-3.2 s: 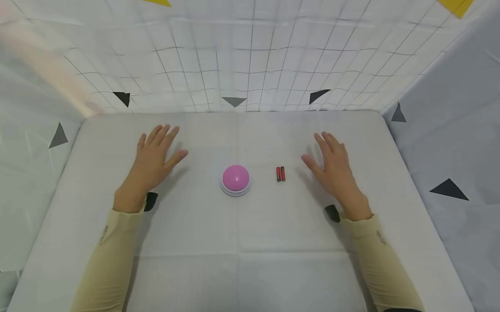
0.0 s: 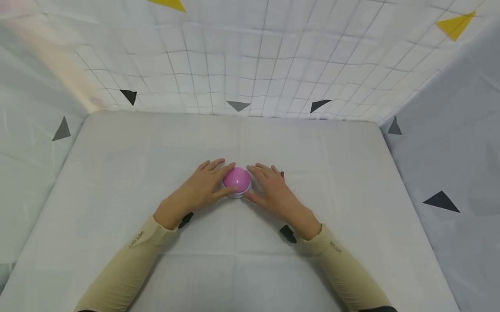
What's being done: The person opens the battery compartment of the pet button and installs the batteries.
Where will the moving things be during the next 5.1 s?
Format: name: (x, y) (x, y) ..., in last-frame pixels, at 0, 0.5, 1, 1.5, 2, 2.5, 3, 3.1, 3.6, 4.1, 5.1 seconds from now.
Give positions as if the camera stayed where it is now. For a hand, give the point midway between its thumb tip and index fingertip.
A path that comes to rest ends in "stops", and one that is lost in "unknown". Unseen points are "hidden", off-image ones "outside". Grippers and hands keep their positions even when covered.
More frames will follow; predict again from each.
left hand: (240, 178) (240, 179) (239, 185) (241, 189) (241, 189) (240, 185) (241, 184) (241, 185) (245, 184) stops
right hand: (251, 182) (247, 184) (245, 186) (245, 189) (245, 191) (246, 186) stops

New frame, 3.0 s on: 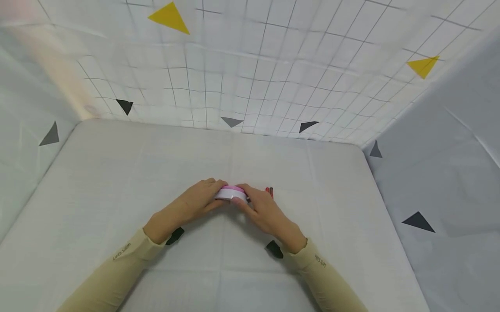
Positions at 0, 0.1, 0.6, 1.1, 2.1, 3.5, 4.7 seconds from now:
right hand: (238, 195) (239, 196) (240, 196) (237, 194) (239, 195) (237, 202) (241, 207)

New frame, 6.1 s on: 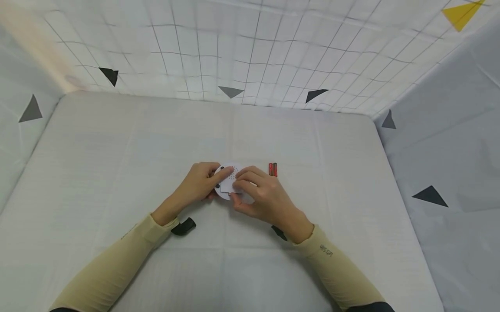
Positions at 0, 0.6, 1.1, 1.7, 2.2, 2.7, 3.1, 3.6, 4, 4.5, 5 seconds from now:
white battery cover: (230, 186) (230, 187) (230, 189) (237, 187) (253, 172) (271, 160) (282, 154) (291, 153) (294, 158) stops
right hand: (240, 191) (237, 191) (236, 192) (242, 188) (258, 174) (276, 161) (288, 155) (298, 153) (301, 156) (300, 157) (288, 166)

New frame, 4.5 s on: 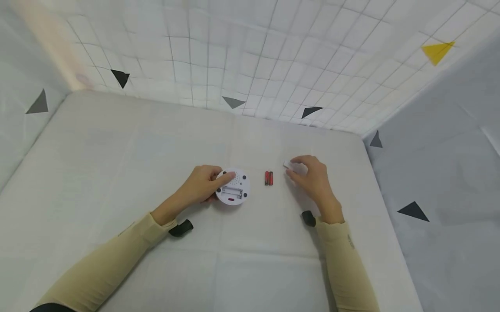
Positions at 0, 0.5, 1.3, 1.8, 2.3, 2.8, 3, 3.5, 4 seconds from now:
right hand: (295, 166) (284, 173) (277, 180) (277, 180) (277, 182) (279, 184) (280, 184) (283, 181) (280, 180)

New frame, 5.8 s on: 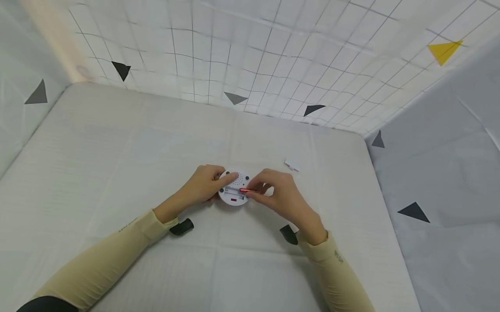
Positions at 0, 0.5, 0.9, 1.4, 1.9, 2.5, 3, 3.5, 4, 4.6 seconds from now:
red and black battery: (247, 191) (240, 193) (237, 191) stops
right hand: (252, 193) (248, 195) (249, 192) (248, 194) (248, 196) (246, 196) (246, 195) (250, 190) (259, 180) (267, 172)

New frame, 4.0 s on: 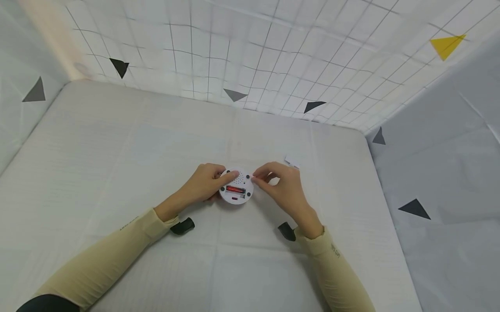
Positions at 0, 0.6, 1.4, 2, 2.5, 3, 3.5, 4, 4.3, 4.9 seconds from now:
red and black battery: (266, 169) (266, 169) (267, 174) (266, 177) (265, 176) (266, 176) (263, 175) (260, 172) (254, 175) (244, 182)
right hand: (259, 178) (267, 170) (273, 171) (270, 176) (269, 177) (269, 177) (266, 175) (263, 171) (257, 174) (248, 182)

